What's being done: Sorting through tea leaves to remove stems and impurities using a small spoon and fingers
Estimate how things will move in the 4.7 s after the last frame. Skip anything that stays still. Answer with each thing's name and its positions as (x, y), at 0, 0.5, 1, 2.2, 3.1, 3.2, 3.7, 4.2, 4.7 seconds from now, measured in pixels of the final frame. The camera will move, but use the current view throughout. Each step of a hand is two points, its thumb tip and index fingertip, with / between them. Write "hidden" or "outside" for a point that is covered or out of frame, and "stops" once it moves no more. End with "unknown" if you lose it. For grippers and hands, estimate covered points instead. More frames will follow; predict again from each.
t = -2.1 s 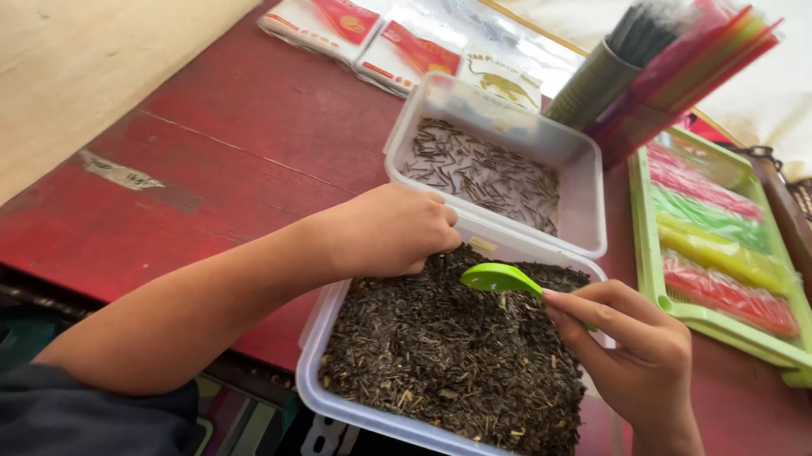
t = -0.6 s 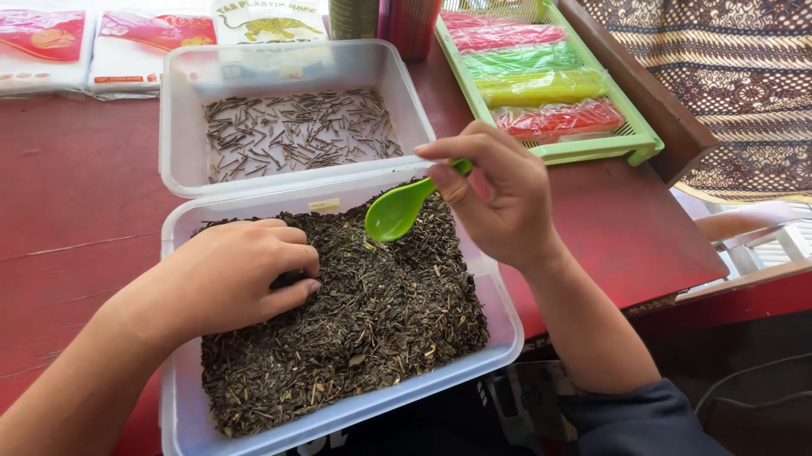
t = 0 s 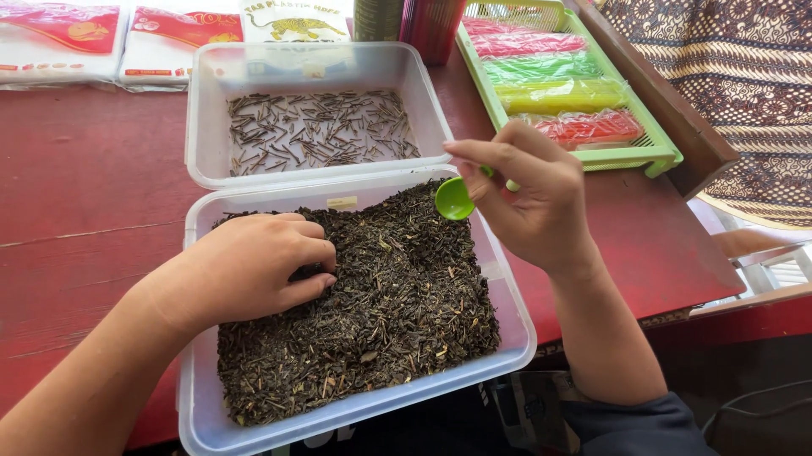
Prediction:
green plastic spoon: (462, 193) (422, 218) (406, 237) (400, 223) (405, 214) (403, 212) (392, 216) (396, 222) (399, 229)
left hand: (330, 282)/(318, 280) (333, 279)/(331, 259) (343, 290)/(347, 248) (348, 289)/(353, 221) (357, 292)/(398, 232) (357, 302)/(400, 246) (355, 303)/(397, 246) (355, 301)/(392, 232) (350, 288)/(377, 208)
right hand: (459, 162)/(449, 146) (422, 206)/(407, 204) (402, 218)/(386, 215) (423, 196)/(407, 193) (446, 166)/(426, 169) (446, 165)/(427, 166) (440, 175)/(417, 171) (436, 178)/(414, 178) (436, 181)/(415, 180)

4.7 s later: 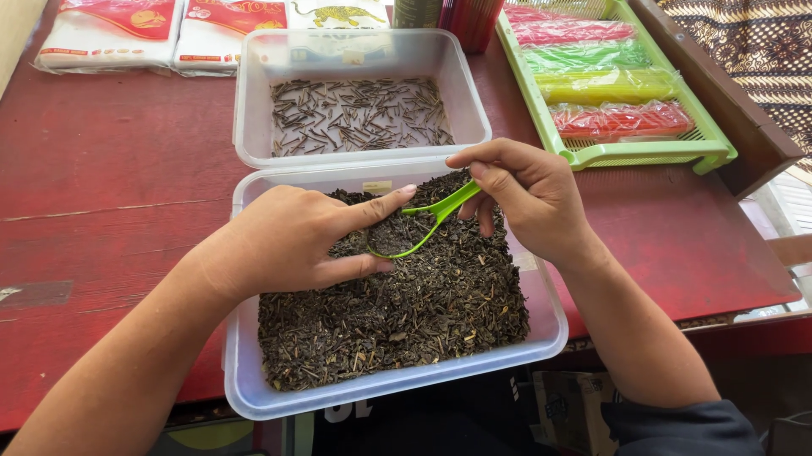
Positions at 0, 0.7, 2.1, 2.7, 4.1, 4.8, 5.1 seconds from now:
green plastic spoon: (434, 213) (444, 194) (443, 203) (445, 204) (428, 168) (456, 158) (457, 183)
left hand: (383, 268)/(413, 192) (386, 271)/(419, 206) (388, 271)/(422, 219) (391, 275)/(426, 230) (382, 228)/(380, 166) (379, 225)/(380, 183) (378, 230)/(379, 206)
right hand: (473, 166)/(452, 164) (490, 149)/(467, 151) (481, 156)/(459, 157) (477, 158)/(457, 162) (464, 181)/(455, 172) (493, 151)/(482, 143) (495, 153)/(482, 154)

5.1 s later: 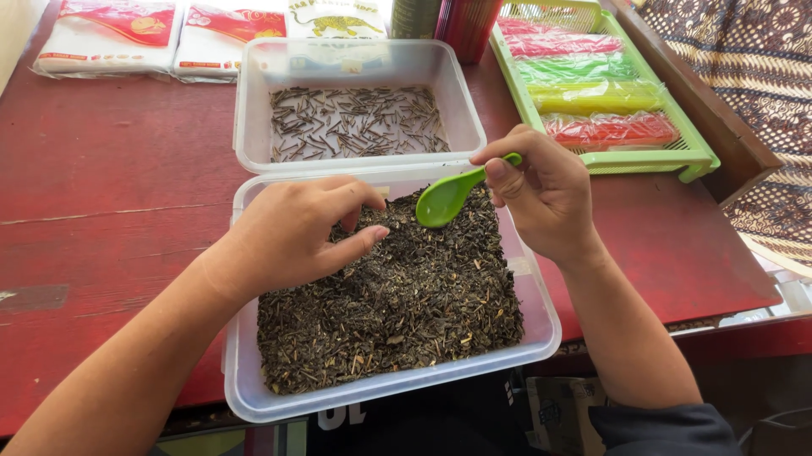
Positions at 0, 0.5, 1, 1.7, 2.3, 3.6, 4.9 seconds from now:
green plastic spoon: (457, 190) (459, 206) (488, 238) (488, 245) (453, 196) (416, 222) (384, 241)
small brown tea stem: hidden hidden hidden hidden (380, 305) (388, 237) (350, 259)
left hand: (379, 235)/(379, 212) (379, 234)/(374, 222) (377, 234)/(368, 225) (337, 342)/(350, 336) (369, 301)/(368, 304) (396, 262)/(379, 179) (385, 297)/(379, 263)
right hand: (493, 162)/(480, 162) (488, 166)/(479, 171) (484, 205)/(502, 218) (468, 185)/(497, 209) (480, 193)/(474, 183) (471, 194)/(467, 200) (470, 250)/(438, 221)

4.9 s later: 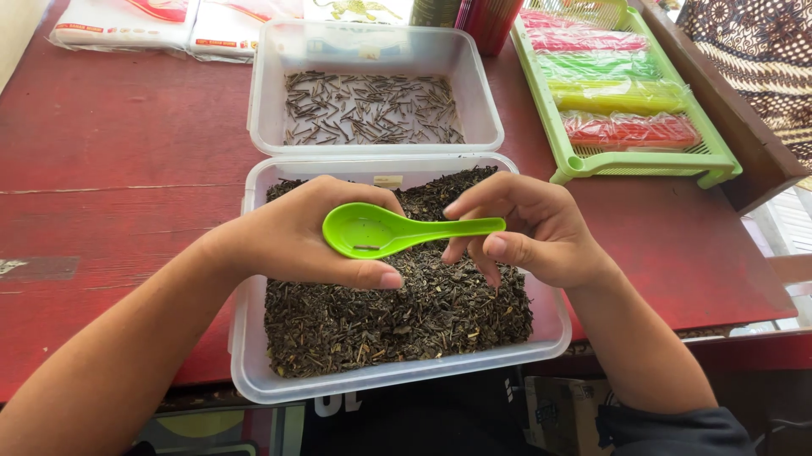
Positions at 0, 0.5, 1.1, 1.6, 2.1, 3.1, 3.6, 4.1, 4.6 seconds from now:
green plastic spoon: (400, 231) (389, 196) (402, 231) (404, 218) (405, 216) (399, 199) stops
small brown tea stem: (365, 247) (357, 220) (376, 246) (380, 237) (380, 235) (376, 219) stops
left hand: (399, 287)/(393, 253) (395, 250)/(395, 209) (395, 287)/(422, 232) (398, 270)/(416, 225) (401, 275)/(424, 217) (400, 250)/(407, 210) stops
right hand: (489, 244)/(456, 214) (449, 239)/(455, 213) (400, 290)/(417, 283) (396, 291)/(415, 289) (440, 255)/(434, 259) (491, 162)/(491, 166) (498, 161)/(493, 163) (494, 162)/(489, 164) (489, 168)/(486, 167)

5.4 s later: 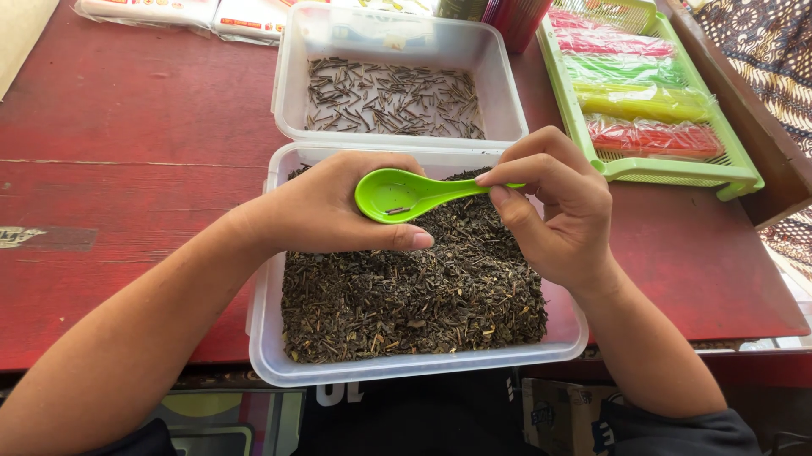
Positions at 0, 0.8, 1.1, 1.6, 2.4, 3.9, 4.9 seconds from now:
left hand: (424, 246)/(431, 209) (424, 251)/(436, 209) (424, 255)/(435, 214) (422, 257)/(437, 216) (423, 256)/(436, 217) (427, 260)/(416, 227) (427, 261)/(418, 228)
right hand: (489, 184)/(483, 178) (475, 197)/(470, 196) (474, 199)/(470, 201) (477, 201)/(471, 204) (474, 200)/(471, 205) (468, 214)/(456, 209) (467, 216)/(455, 209)

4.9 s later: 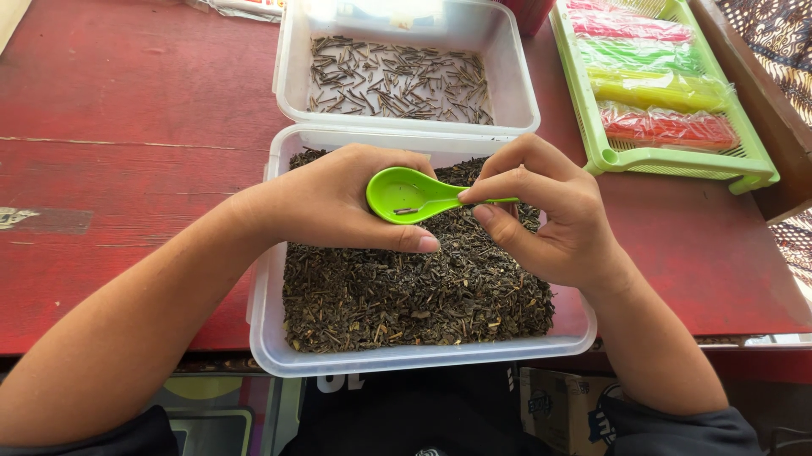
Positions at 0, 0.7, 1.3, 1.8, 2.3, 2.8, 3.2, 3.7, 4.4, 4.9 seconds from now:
green plastic spoon: (434, 196) (435, 195) (436, 193) (435, 181) (434, 172) (422, 136) (418, 130) (423, 137) (428, 141) (408, 105)
small brown tea stem: (405, 209) (405, 209) (406, 205) (404, 198) (403, 192) (394, 161) (391, 155) (396, 161) (400, 164) (383, 137)
left hand: (434, 251)/(426, 217) (435, 250)/(427, 215) (437, 246)/(424, 214) (439, 235)/(417, 203) (439, 227)/(429, 195) (435, 190)/(415, 163) (433, 182)/(410, 155) (433, 191)/(427, 160) (434, 189)/(425, 165) (420, 151)/(410, 128)
right hand: (477, 205)/(465, 197) (475, 208)/(464, 200) (477, 206)/(465, 196) (481, 201)/(470, 171) (493, 190)/(504, 137) (550, 135)/(547, 136) (477, 227)/(464, 220) (444, 262)/(428, 260) (450, 263)/(462, 259) (449, 252)/(459, 254)

